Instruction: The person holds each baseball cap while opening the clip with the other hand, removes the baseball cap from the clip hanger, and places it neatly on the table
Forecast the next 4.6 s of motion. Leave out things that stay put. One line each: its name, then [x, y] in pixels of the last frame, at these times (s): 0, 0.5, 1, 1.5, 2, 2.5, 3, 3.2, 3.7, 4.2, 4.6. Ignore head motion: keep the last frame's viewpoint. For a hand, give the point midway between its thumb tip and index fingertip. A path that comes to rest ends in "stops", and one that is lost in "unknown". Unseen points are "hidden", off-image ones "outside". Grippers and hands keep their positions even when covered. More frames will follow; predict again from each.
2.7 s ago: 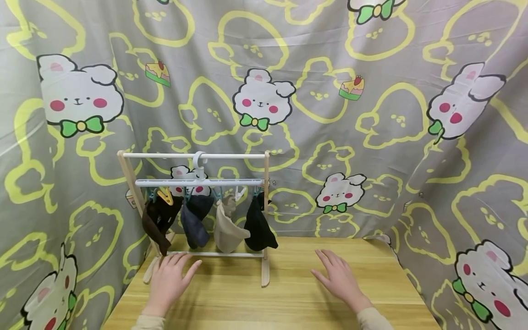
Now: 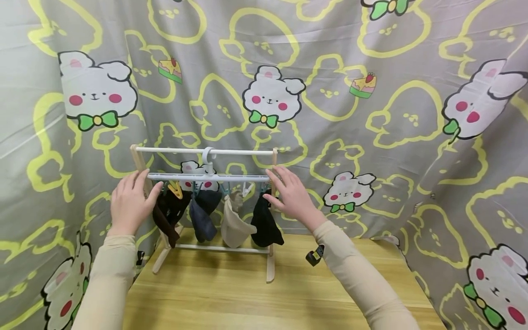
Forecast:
wooden drying rack with white rails: [204, 151] [204, 151] [204, 151] [204, 151] [204, 151] [204, 151] [205, 152] [206, 152] [211, 153] [216, 153] [221, 153]
pale blue clip hanger: [209, 178] [209, 178] [209, 178] [209, 178] [209, 178] [209, 177] [209, 179] [211, 179] [216, 179] [220, 179] [225, 180]
left hand: [152, 177] [149, 160] [155, 147] [162, 140] [167, 144] [168, 146] [168, 148] [169, 149] [174, 150] [178, 149] [182, 150]
right hand: [265, 184] [255, 169] [240, 157] [238, 153] [238, 155] [239, 157] [240, 158] [242, 158] [248, 159] [252, 159] [257, 159]

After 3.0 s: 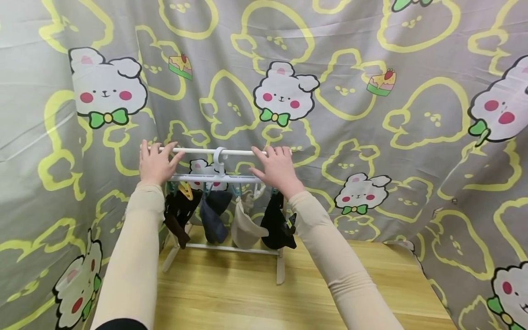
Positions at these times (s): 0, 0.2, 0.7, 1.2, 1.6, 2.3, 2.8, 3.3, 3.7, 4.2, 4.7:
wooden drying rack with white rails: [214, 151] [216, 151] [221, 152] [226, 152] [231, 152] [241, 153] [248, 153] [255, 153] [261, 154] [268, 154] [275, 155]
pale blue clip hanger: [219, 179] [220, 179] [225, 179] [230, 179] [235, 180] [244, 181] [250, 181] [258, 181] [264, 182] [270, 182] [277, 182]
left hand: [178, 146] [179, 147] [183, 148] [187, 148] [191, 148] [201, 149] [209, 149] [216, 149] [221, 149] [228, 150] [236, 151]
right hand: [251, 158] [253, 158] [259, 159] [263, 159] [268, 159] [279, 160] [287, 160] [294, 160] [300, 161] [307, 161] [315, 161]

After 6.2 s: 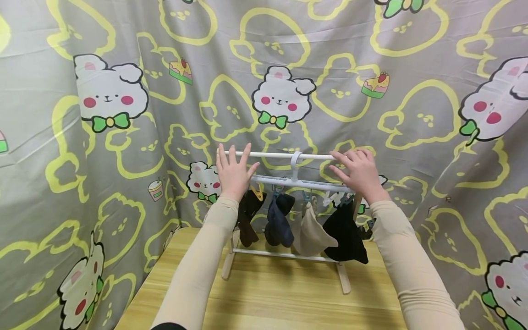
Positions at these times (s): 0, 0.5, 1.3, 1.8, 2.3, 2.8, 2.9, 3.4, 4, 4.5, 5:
right hand: [333, 161] [332, 162] [335, 166] [340, 176] [344, 194] [346, 207] [345, 209] [333, 213] [312, 216] [295, 215] [284, 214]

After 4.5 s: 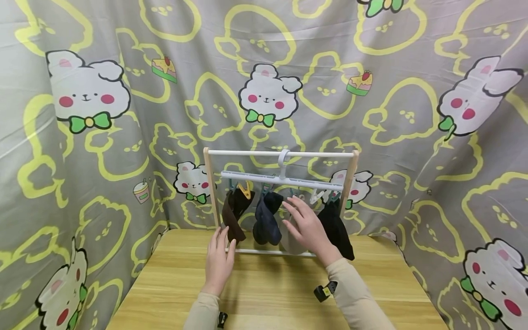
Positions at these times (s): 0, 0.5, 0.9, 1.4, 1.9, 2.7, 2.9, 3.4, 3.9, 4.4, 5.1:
brown baseball cap: [235, 214] [235, 214] [235, 214] [235, 214] [234, 214] [235, 219] [237, 222] [238, 227] [239, 233] [236, 237] [234, 244]
left hand: [231, 235] [226, 225] [222, 216] [226, 212] [228, 212] [231, 213] [231, 215] [233, 221] [232, 224] [229, 227] [230, 230]
right hand: [284, 213] [273, 212] [268, 211] [261, 210] [248, 213] [244, 211] [241, 211] [238, 210] [237, 210] [237, 209] [234, 205]

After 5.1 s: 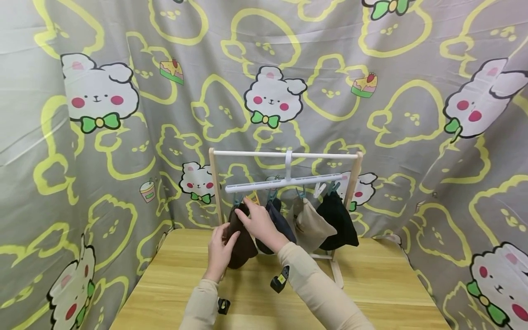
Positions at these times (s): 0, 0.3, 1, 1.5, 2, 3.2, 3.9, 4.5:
brown baseball cap: [240, 238] [239, 239] [236, 241] [235, 243] [234, 243] [230, 240] stops
left hand: [235, 229] [233, 229] [231, 231] [229, 232] [229, 233] [226, 232] [223, 233] [222, 233]
right hand: [239, 205] [236, 204] [235, 205] [235, 203] [234, 204] [234, 201] [229, 200] [228, 197]

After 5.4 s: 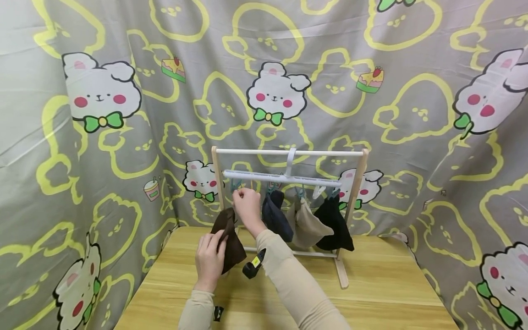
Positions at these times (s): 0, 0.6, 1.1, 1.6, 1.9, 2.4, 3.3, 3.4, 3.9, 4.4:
brown baseball cap: [228, 241] [227, 242] [225, 243] [225, 243] [224, 244] [220, 247] [208, 252] [206, 253] [200, 257] [197, 260]
left hand: [224, 236] [223, 236] [221, 238] [219, 238] [218, 238] [215, 240] [201, 246] [200, 247] [194, 253] [192, 254]
right hand: [233, 196] [241, 190] [247, 180] [255, 179] [260, 182] [266, 184] stops

